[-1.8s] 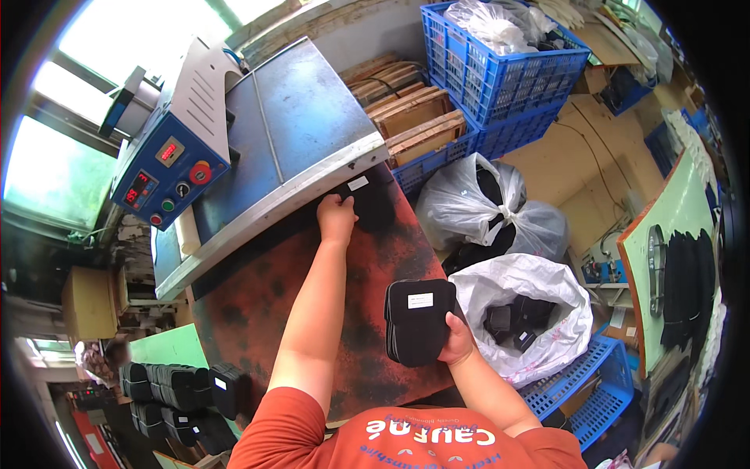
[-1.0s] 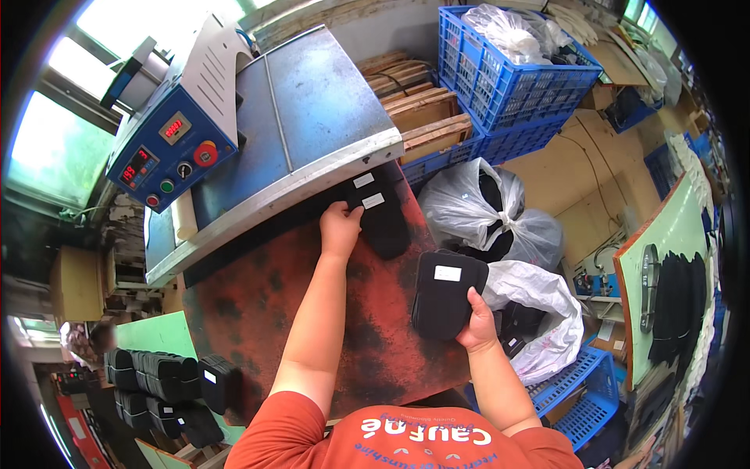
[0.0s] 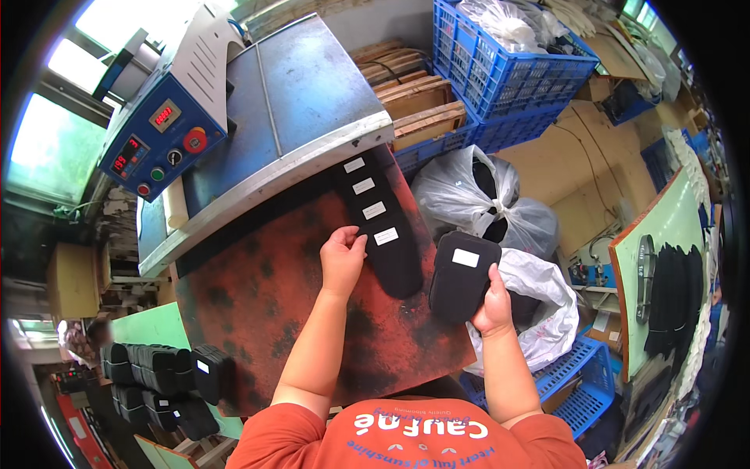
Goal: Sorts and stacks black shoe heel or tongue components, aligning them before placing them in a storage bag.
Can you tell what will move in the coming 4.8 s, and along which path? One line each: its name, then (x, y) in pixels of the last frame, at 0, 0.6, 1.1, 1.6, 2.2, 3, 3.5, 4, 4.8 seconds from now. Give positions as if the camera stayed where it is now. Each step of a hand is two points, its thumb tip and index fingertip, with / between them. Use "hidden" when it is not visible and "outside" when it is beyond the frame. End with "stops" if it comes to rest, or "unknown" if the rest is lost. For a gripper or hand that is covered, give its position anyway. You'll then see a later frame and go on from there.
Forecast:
stack of black shoe tongues: (463, 278) (458, 295) (467, 303) (489, 307) (500, 306) (376, 274) hidden hidden hidden
stack of black shoe tongues: (211, 373) (211, 373) (211, 373) (211, 373) (211, 373) (211, 373) (211, 373) (218, 368) (345, 317)
black shoe tongue: hidden hidden hidden (423, 324) (418, 305) hidden hidden hidden hidden
left hand: (365, 238)/(359, 230) (401, 273)/(391, 255) (399, 290)/(392, 277) (397, 310)/(392, 305) (403, 337)/(395, 329) (327, 235)/(322, 228) (289, 241)/(275, 234) (225, 372)/(211, 362) (285, 304)/(283, 294)
right hand: (494, 264)/(466, 255) (479, 279)/(474, 265) (495, 284)/(481, 272) (518, 290)/(494, 283) (531, 291)/(507, 279) (395, 254)/(385, 241) (356, 296)/(351, 285) (299, 357)/(295, 353) (351, 331)/(341, 296)

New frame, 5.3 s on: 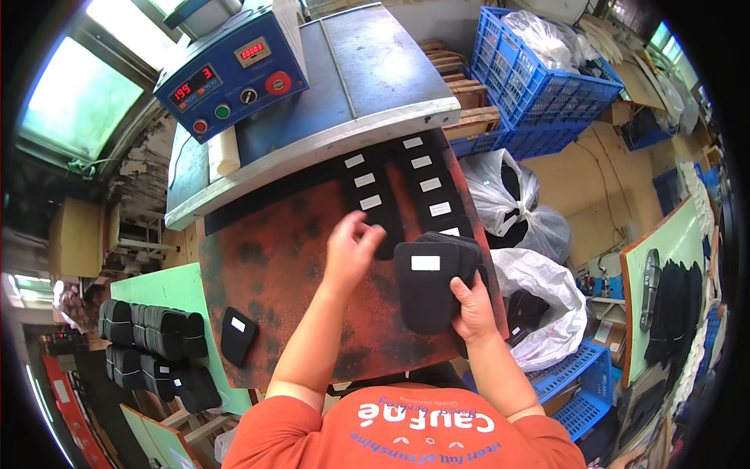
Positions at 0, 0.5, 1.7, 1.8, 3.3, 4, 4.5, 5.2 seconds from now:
stack of black shoe tongues: (436, 284) (436, 284) (477, 313) (474, 316) (379, 240) (356, 260) (347, 294) hidden
left hand: (367, 231)/(358, 216) (378, 246)/(370, 228) (384, 292)/(380, 279) (384, 292)/(379, 278) (290, 208)/(288, 203) (328, 247)/(323, 233) (329, 272)/(322, 255) (235, 330)/(213, 322)
right hand: (454, 278)/(453, 254) (456, 274)/(454, 253) (501, 304)/(489, 285) (498, 306)/(490, 285) (415, 227)/(389, 216) (384, 243)/(380, 233) (369, 282)/(366, 266) outside

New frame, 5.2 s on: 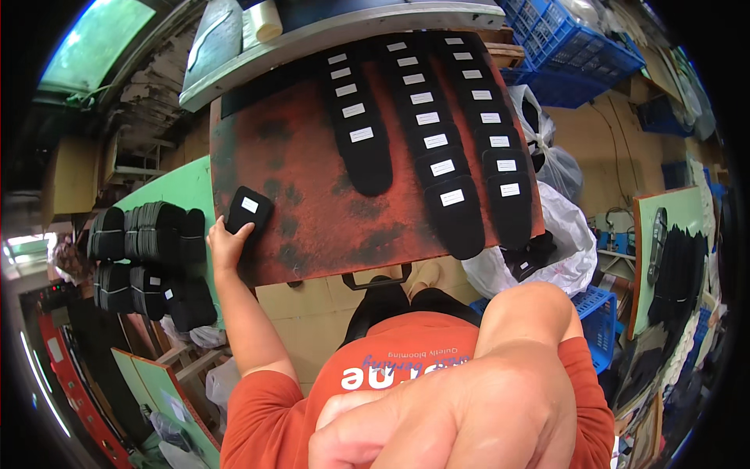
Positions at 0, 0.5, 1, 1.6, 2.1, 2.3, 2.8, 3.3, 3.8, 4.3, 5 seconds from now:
thin stack of black shoe tongues: (247, 216) (370, 221) (433, 235) (426, 247) hidden hidden hidden hidden hidden hidden hidden
stack of black shoe tongues: hidden hidden hidden hidden (178, 316) (178, 316) (189, 298) (191, 248) (328, 185) (328, 149) (345, 147)
black shoe tongue: hidden hidden hidden hidden hidden hidden hidden hidden (301, 124) (287, 83) (287, 83)
black shoe tongue: hidden hidden hidden hidden hidden hidden hidden hidden hidden (309, 131) (292, 100)
left hand: (244, 225)/(218, 218) (353, 229)/(340, 207) (353, 184)/(349, 180) (398, 216)/(394, 201) (329, 218)/(312, 205) (201, 272)/(177, 278) (202, 306)/(188, 309) (216, 254)/(195, 242) (288, 121)/(289, 118) (293, 121)/(293, 118) (286, 119)/(280, 112)
right hand: outside (394, 204)/(362, 202) (461, 205)/(422, 204) (430, 241)/(421, 221) (429, 239)/(432, 204) (386, 235)/(381, 207) (221, 312)/(218, 304) (220, 236)/(216, 229) (360, 180)/(345, 164) (350, 141)/(350, 129) (388, 135)/(365, 130)

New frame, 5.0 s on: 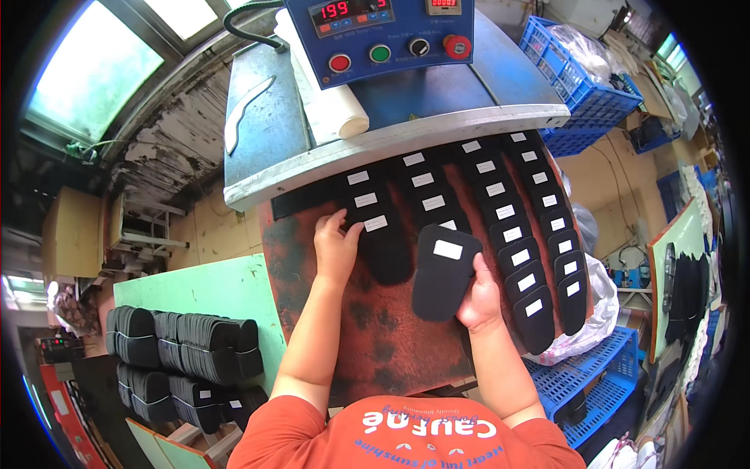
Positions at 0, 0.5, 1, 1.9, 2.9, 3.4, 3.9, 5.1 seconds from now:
stack of black shoe tongues: (444, 272) (453, 285) (457, 297) (485, 326) hidden hidden hidden hidden
stack of black shoe tongues: (245, 406) (245, 406) (245, 406) (245, 406) (251, 398) (240, 413) (357, 366) (380, 284)
left hand: (357, 224)/(346, 214) (367, 251)/(357, 241) (379, 274)/(368, 264) (394, 324)/(384, 315) (266, 407)/(231, 408) (262, 432)/(236, 421) (336, 378)/(324, 375) (293, 227)/(282, 218)
right hand: (477, 253)/(450, 244) (487, 261)/(458, 252) (488, 272)/(462, 263) (503, 299)/(488, 291) (418, 370)/(408, 354) (344, 438)/(325, 400) (375, 369)/(358, 342) (400, 273)/(385, 262)

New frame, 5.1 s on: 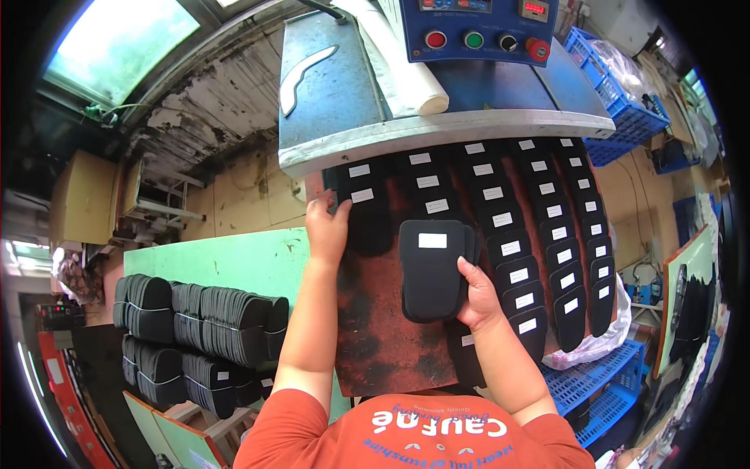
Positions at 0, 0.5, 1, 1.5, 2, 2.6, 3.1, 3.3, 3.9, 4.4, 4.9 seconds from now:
stack of black shoe tongues: (435, 270) (435, 278) (441, 297) (447, 312) (468, 322) (466, 324) (474, 334) (458, 345) (271, 385) (278, 393) (278, 393)
black shoe tongue: hidden hidden hidden hidden (426, 330) (393, 303) stops
left hand: (343, 203)/(331, 193) (352, 221)/(341, 208) (369, 250)/(361, 233) (375, 278)/(372, 267) (394, 311)/(392, 294) (375, 323)/(371, 309) (376, 351)/(375, 339) (371, 348)/(363, 338) (261, 389)/(249, 377) (459, 363)/(459, 336) (459, 368)/(457, 339)
right hand: (457, 260)/(440, 248) (463, 260)/(441, 254) (471, 270)/(441, 266) (474, 284)/(449, 280) (477, 299)/(453, 293) (503, 296)/(467, 293) (503, 311)/(481, 306) (484, 330)/(470, 316) (471, 326)/(476, 318) (472, 320)/(474, 319) (475, 323)/(476, 326)

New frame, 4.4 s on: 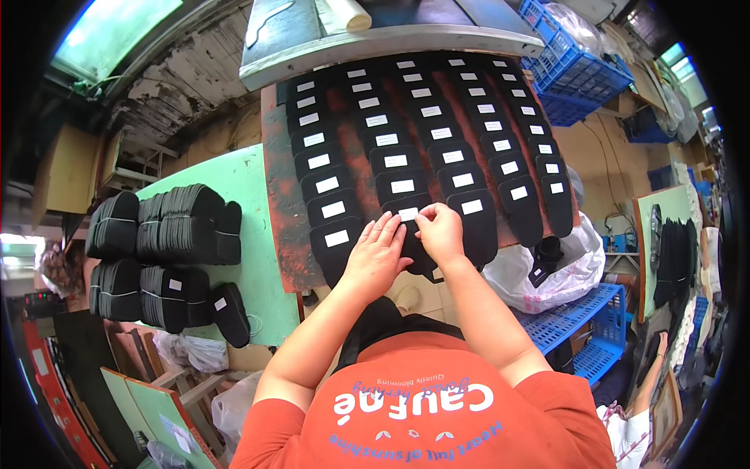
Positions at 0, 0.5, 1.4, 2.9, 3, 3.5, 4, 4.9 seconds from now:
stack of black shoe tongues: (200, 224) (200, 224) (200, 224) (196, 211) (190, 199) (293, 214) (317, 213) (229, 304)
left hand: (407, 260)/(402, 227) (409, 268)/(402, 234) (407, 288)/(410, 272) (215, 229)/(171, 214) (222, 218)/(170, 204) (321, 229)/(306, 212) (381, 283)/(371, 289) (186, 318)/(181, 307)
right hand: (416, 216)/(420, 217) (419, 218)/(421, 222) (448, 274)/(444, 273) (403, 102)/(397, 110) (313, 161)/(318, 159) (319, 199)/(310, 170) (321, 183)/(310, 186) (257, 251)/(257, 248)

